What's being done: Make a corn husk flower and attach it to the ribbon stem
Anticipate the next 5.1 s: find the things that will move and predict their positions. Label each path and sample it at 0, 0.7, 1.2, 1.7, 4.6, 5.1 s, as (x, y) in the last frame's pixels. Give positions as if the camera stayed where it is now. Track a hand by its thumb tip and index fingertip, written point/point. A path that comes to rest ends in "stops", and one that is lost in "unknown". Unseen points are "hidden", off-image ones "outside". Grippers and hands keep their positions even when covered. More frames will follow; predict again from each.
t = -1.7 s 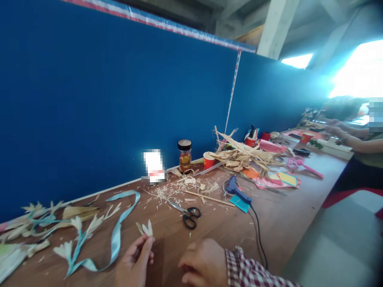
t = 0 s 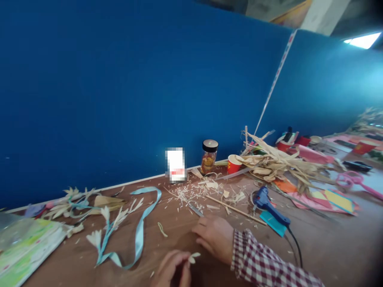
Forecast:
small corn husk petal cluster: hidden hidden (174, 243) (174, 242) hidden (226, 213)
blue hot glue gun: (266, 203) (266, 203) (266, 203) (266, 203) (261, 199) (264, 195)
right hand: (196, 243)/(194, 236) (207, 272)/(204, 260) (201, 270)/(198, 255) (195, 264)/(194, 251) (274, 211)/(274, 205) (277, 207)/(275, 200)

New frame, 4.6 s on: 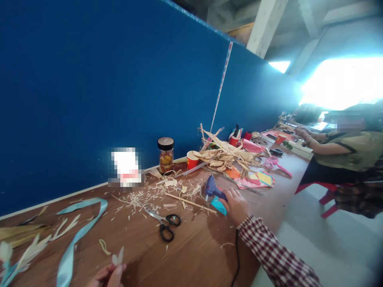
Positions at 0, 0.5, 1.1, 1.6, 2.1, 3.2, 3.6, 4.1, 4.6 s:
small corn husk petal cluster: hidden (175, 210) (203, 181) (200, 182) (149, 200) (143, 217) (122, 229) (122, 230) (117, 231)
blue hot glue gun: (213, 189) (216, 185) (228, 179) (241, 177) (213, 191) (228, 183) (165, 211) (153, 219) (151, 218)
right hand: (221, 198)/(221, 193) (222, 194)/(222, 188) (232, 190)/(231, 186) (245, 190)/(237, 192) (223, 203)/(214, 208) (234, 196)/(229, 204) (175, 226)/(173, 225) (171, 215)/(155, 231) (172, 213)/(154, 231)

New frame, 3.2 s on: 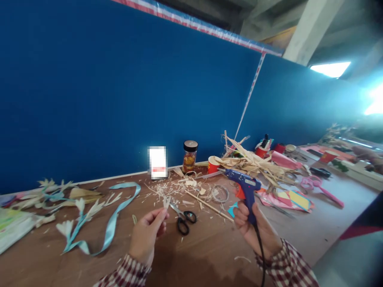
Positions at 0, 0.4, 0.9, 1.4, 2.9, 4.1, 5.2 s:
small corn husk petal cluster: (166, 203) (150, 208) (150, 210) stops
blue hot glue gun: (246, 185) (194, 192) (184, 202) (184, 201) (176, 220) stops
left hand: (167, 210)/(167, 212) (153, 216)/(152, 217) (149, 218)/(150, 222) (145, 217)/(147, 221) stops
right hand: (253, 202)/(247, 210) (193, 214)/(191, 214) (189, 207)/(175, 217) (190, 206)/(174, 217) (178, 227)/(173, 234) (177, 227)/(173, 239) (176, 229)/(174, 243)

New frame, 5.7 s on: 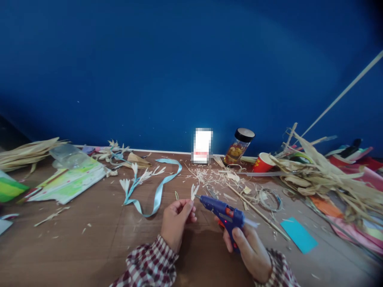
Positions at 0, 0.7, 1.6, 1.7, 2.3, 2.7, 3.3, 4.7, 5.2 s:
small corn husk petal cluster: (194, 192) (191, 190) (184, 198) (181, 196) (163, 193) (164, 192) (189, 193) (190, 195) (192, 196)
thin folded corn husk strip: (177, 195) (177, 195) hidden hidden (178, 198) (182, 201) (193, 207) (190, 207) hidden
blue hot glue gun: (228, 216) (317, 215) (279, 206) stops
left hand: (193, 201)/(194, 204) (193, 201)/(190, 200) (189, 214)/(184, 210) (185, 211)/(180, 207) (166, 203)/(165, 203) (165, 203)/(165, 202) (193, 202)/(191, 204) (191, 204)/(191, 205) (195, 206)/(193, 206)
right hand: (232, 226)/(224, 239) (317, 231)/(323, 223) (285, 217)/(287, 212) (287, 219)/(289, 213) (177, 188)/(180, 191) (176, 193)/(178, 194) (199, 200)/(198, 200) (195, 206)/(193, 207) (197, 204)/(196, 206)

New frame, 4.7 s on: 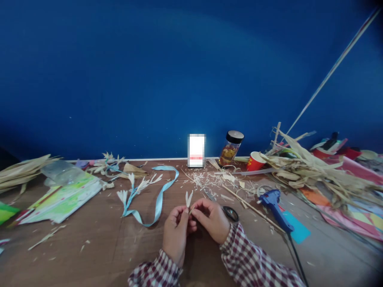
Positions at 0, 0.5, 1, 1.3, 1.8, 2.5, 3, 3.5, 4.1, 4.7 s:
small corn husk petal cluster: (189, 200) (191, 200) (191, 200) (190, 201) (192, 202) (192, 199) (189, 200) (195, 206) (194, 203) (187, 199)
left hand: (190, 209)/(190, 210) (194, 210)/(192, 211) (193, 209)/(192, 209) (194, 210)/(191, 210) (195, 211)/(193, 210) (195, 211)/(194, 209) (193, 211)/(194, 211) (197, 214)/(197, 217) (196, 213)/(195, 213) (192, 209)/(190, 208)
right hand: (193, 210)/(192, 211) (195, 208)/(194, 210) (194, 209)/(195, 210) (195, 209)/(194, 210) (195, 209)/(195, 210) (195, 206)/(195, 209) (197, 204)/(195, 207) (199, 201)/(197, 208) (210, 216)/(212, 216) (208, 210)/(205, 210)

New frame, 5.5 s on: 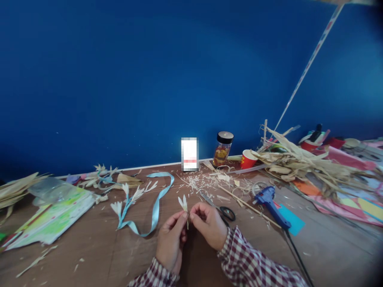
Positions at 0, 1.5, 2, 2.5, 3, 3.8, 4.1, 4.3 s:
black-handled scissors: (219, 210) (219, 210) (219, 210) (219, 210) (224, 212) (201, 214) stops
right hand: (191, 214)/(192, 218) (190, 217)/(191, 220) (189, 218)/(191, 222) (215, 197)/(211, 196) (229, 216)/(224, 209) (213, 220)/(202, 211) (216, 218)/(204, 209) (214, 221)/(202, 213)

